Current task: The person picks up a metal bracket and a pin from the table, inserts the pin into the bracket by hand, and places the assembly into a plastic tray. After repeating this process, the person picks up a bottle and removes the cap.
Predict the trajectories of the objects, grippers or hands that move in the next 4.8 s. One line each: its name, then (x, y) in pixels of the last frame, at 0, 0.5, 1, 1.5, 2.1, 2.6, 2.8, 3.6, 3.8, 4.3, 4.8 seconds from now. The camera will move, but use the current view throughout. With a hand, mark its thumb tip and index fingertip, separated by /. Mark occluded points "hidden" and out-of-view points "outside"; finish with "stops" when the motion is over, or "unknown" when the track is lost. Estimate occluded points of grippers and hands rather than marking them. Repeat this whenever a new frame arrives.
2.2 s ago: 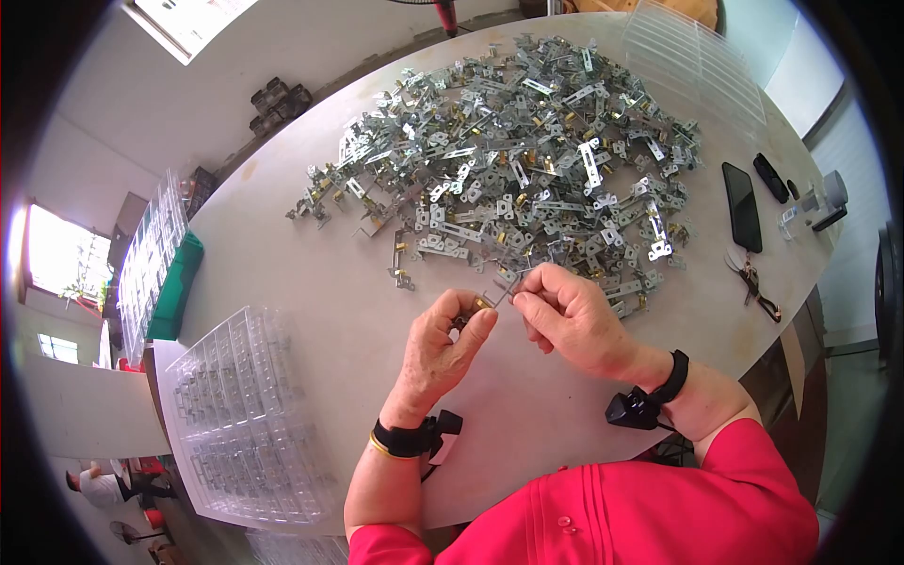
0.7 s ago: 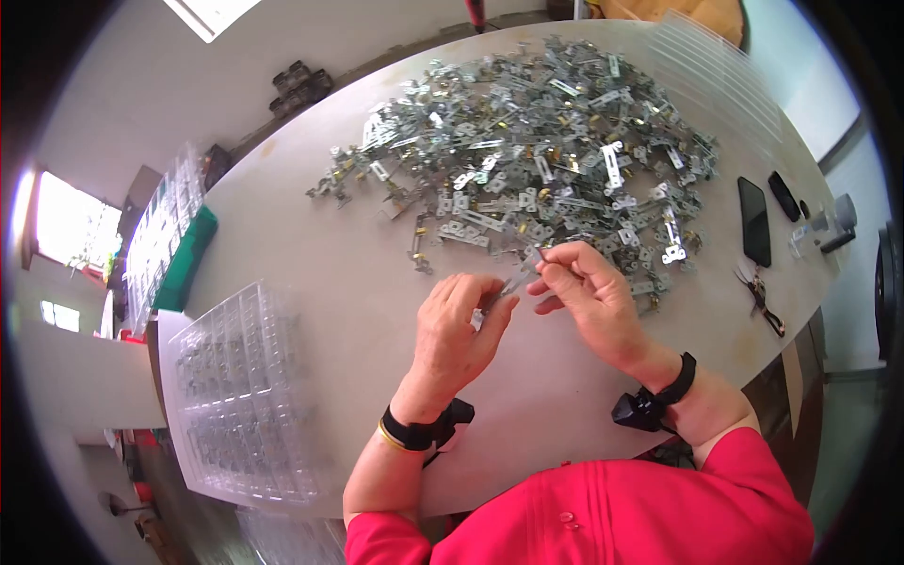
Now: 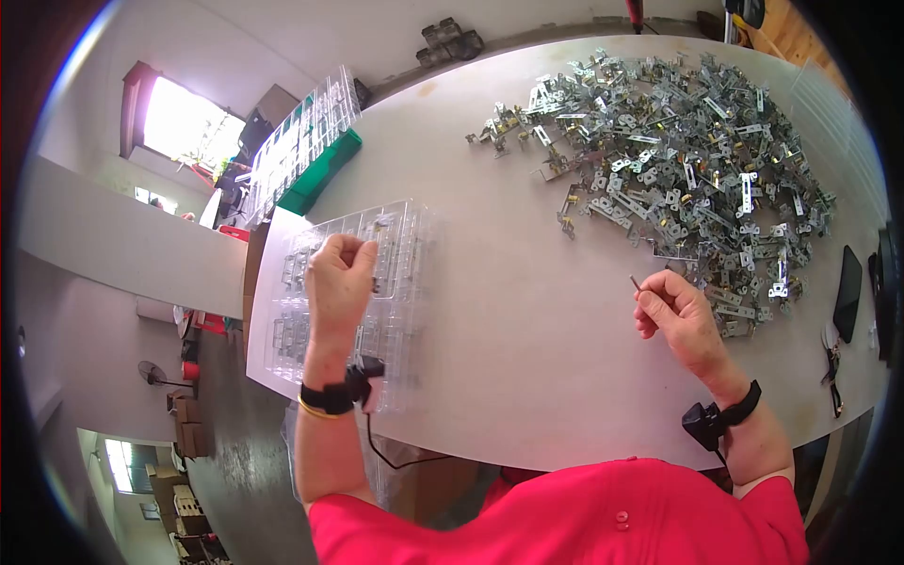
thin metal pin: (636, 284) (629, 290) (628, 290) (634, 288) (627, 294) (647, 275) (665, 257) (651, 276) (661, 264) (641, 282) (636, 285)
metal bracket: (569, 209) (569, 209) (569, 209) (569, 209) (566, 216) (608, 270) (640, 285) (627, 313) (613, 294) (612, 287) (613, 298)
left hand: (374, 242)/(368, 249) (365, 249)/(355, 258) (498, 241)/(480, 241) (574, 234)/(554, 215) (576, 245)/(566, 223) (618, 299)/(604, 278) (628, 336)/(628, 307) (630, 296)/(638, 313) (616, 277)/(622, 302) (612, 275)/(615, 296) (622, 300)/(613, 299)
right hand: (643, 294)/(641, 300) (637, 301)/(636, 306) (637, 302)/(633, 306) (642, 300)/(637, 303) (635, 305)/(632, 308) (654, 289)/(648, 283) (670, 277)/(665, 266) (659, 289)/(651, 283) (664, 282)/(659, 278) (651, 295)/(648, 297) (644, 298)/(640, 289)

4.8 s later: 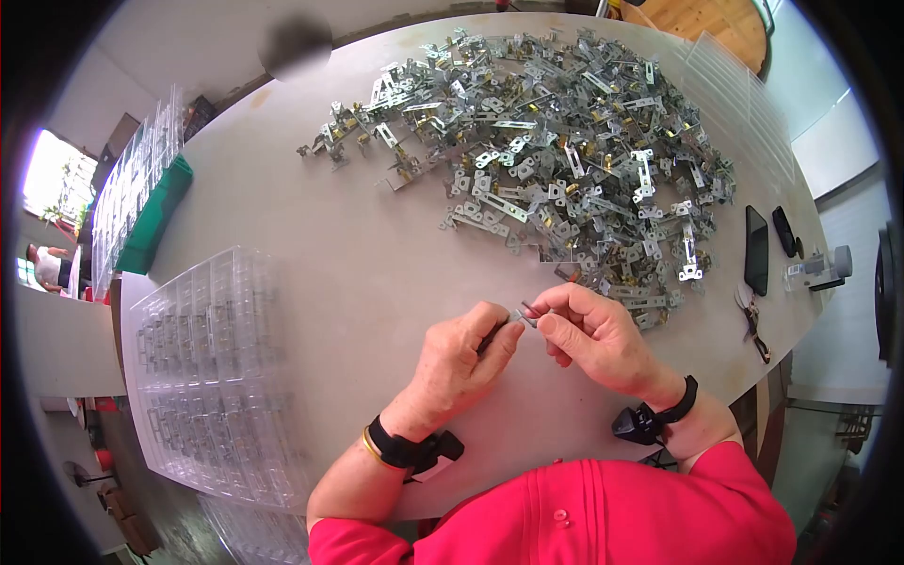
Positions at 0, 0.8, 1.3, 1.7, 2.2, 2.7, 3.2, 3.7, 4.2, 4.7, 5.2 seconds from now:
thin metal pin: (530, 309) (535, 305) (526, 304) (540, 306) (561, 319) (561, 293) (552, 295) (536, 311) (531, 310) (549, 297) (537, 302)
metal bracket: (501, 325) (497, 319) (518, 325) (523, 343) (516, 330) (511, 319) (489, 302) (505, 311) (511, 314) (529, 336) (504, 311)
left hand: (514, 326)/(503, 326) (494, 303)/(503, 328) (515, 328)/(508, 333) (528, 347)/(520, 347) (518, 331)/(512, 349) (477, 298)/(513, 308) (476, 298)/(498, 307) (498, 309)/(502, 329) (508, 319)/(503, 322) (523, 335)/(513, 338) (494, 306)/(502, 329)
right hand: (544, 324)/(535, 312) (550, 316)/(550, 321) (552, 307)/(536, 318) (547, 319)/(542, 322) (566, 322)/(564, 323) (567, 308)/(559, 309) (558, 307)/(548, 308) (552, 322)/(547, 327) (550, 316)/(546, 314) (559, 310)/(558, 306) (551, 316)/(551, 321)

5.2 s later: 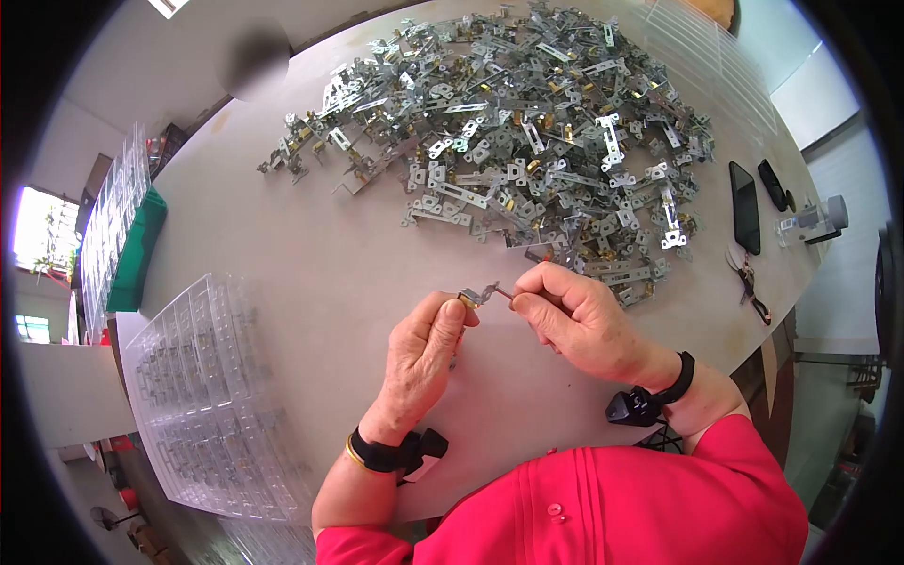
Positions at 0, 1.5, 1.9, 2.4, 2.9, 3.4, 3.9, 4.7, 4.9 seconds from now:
thin metal pin: (503, 292) (510, 294) (524, 273) (528, 266) (487, 315) (491, 315) (502, 301) (516, 267) (512, 270)
metal bracket: (468, 307) (483, 332) (497, 324) (484, 297) (489, 304) (496, 306) (485, 298) (505, 312) (490, 318)
left hand: (457, 302)/(472, 324) (499, 335)/(487, 327) (476, 317)/(492, 325) (474, 313)/(483, 322) (491, 323)/(485, 318) (491, 328)/(482, 325) (474, 313)/(474, 319) (498, 328)/(490, 317) (494, 328)/(482, 311)
right hand: (520, 305)/(521, 310) (519, 302)/(509, 298) (531, 287)/(519, 280) (535, 280)/(528, 268) (514, 322)/(508, 319) (512, 322)/(507, 329) (523, 305)/(519, 311) (536, 278)/(522, 287) (533, 278)/(520, 284)

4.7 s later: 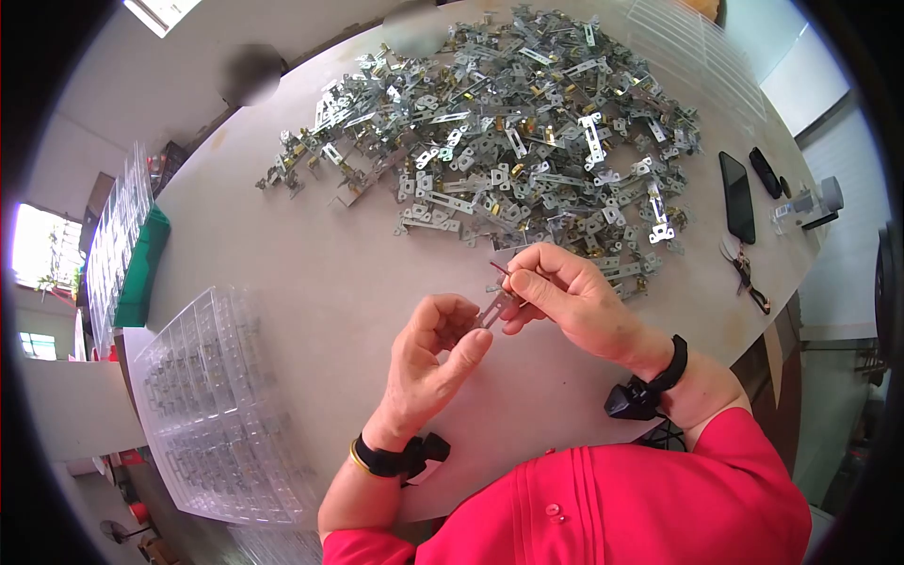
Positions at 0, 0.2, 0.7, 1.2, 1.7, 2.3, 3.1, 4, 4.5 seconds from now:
thin metal pin: (500, 268) (496, 272) (484, 292) (475, 312) (474, 313) (473, 313) (473, 313) (487, 369) (494, 374)
metal bracket: (490, 312) (476, 319) (419, 303) (231, 459) (233, 468) (245, 464) (241, 478) stops
left hand: (486, 328)/(479, 319) (484, 329)/(471, 313) (432, 305)/(418, 296) (261, 436)/(249, 435) (244, 467)/(241, 469) (254, 464)/(244, 465) (250, 463)/(235, 460) (434, 296)/(416, 278) (389, 253)/(395, 251)
right hand: (519, 278)/(508, 287) (517, 278)/(506, 285) (501, 295)/(499, 305) (489, 315)/(493, 325) (488, 315)/(493, 324) (490, 314)/(493, 323) (489, 315)/(492, 323) (511, 361)/(511, 363) (516, 373)/(515, 373)

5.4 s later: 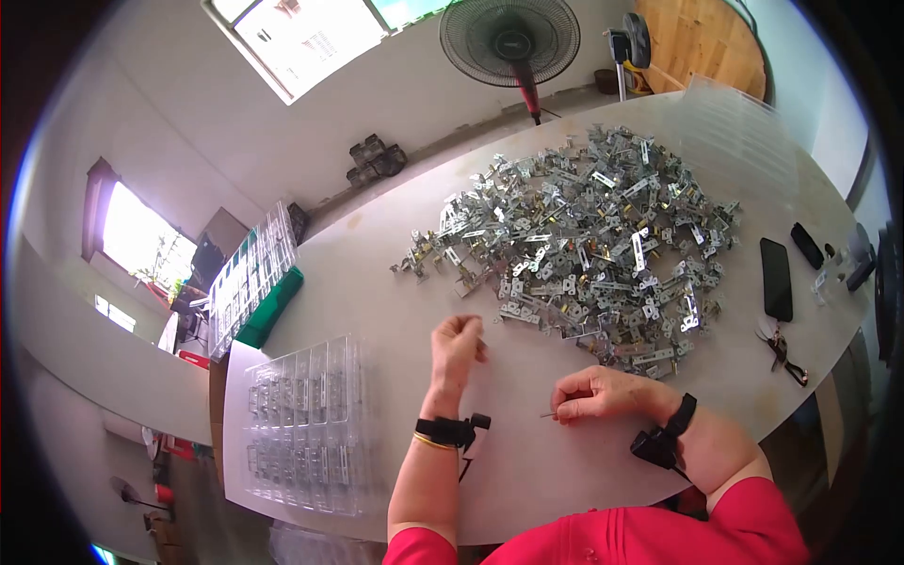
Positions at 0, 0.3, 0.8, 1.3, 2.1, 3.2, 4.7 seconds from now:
thin metal pin: (548, 415) (549, 416) (546, 417) (546, 417) (553, 469) (551, 491) (515, 330)
metal bracket: (407, 264) (407, 264) (431, 265) (442, 271) (424, 289) stops
metal bracket: (631, 352) (631, 352) (631, 352) (631, 352) (631, 352) (648, 327) (521, 358)
left hand: (475, 317)/(477, 318) (414, 263)/(401, 250) (429, 271)/(428, 265) (451, 271)/(431, 267) (536, 329)/(526, 314) (633, 337)/(631, 331) (516, 363)/(518, 369)
right hand: (560, 415)/(562, 419) (563, 416)/(563, 418) (562, 417)/(562, 419) (564, 417)/(563, 418) (563, 463)/(557, 467) (566, 485)/(563, 488) (526, 337)/(526, 340)

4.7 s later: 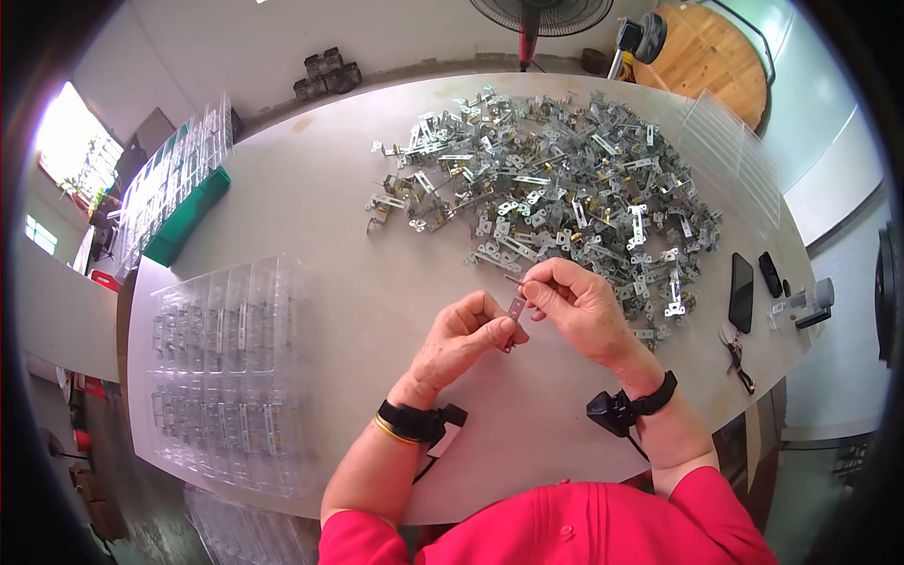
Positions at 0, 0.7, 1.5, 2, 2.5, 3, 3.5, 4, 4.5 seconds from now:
thin metal pin: (514, 280) (521, 273) (512, 292) (509, 298) (511, 301) (526, 299) (524, 305) (526, 308) (533, 331)
metal bracket: (514, 314) (480, 303) (479, 299) (490, 306) (501, 318) (486, 312) (503, 315) (524, 331) (508, 333)
left hand: (509, 320)/(504, 326) (476, 287)/(489, 293) (479, 287)/(489, 299) (493, 298)/(498, 309) (513, 317)/(508, 323) (485, 291)/(496, 307) (499, 303)/(503, 319) (520, 322)/(514, 335) (513, 318)/(517, 336)
right hand: (527, 290)/(526, 293) (535, 282)/(535, 285) (529, 302)/(529, 304) (525, 306)/(527, 292) (524, 307)/(526, 306) (538, 308)/(537, 308) (537, 315)/(536, 311) (540, 316)/(531, 322) (546, 334)/(548, 328)

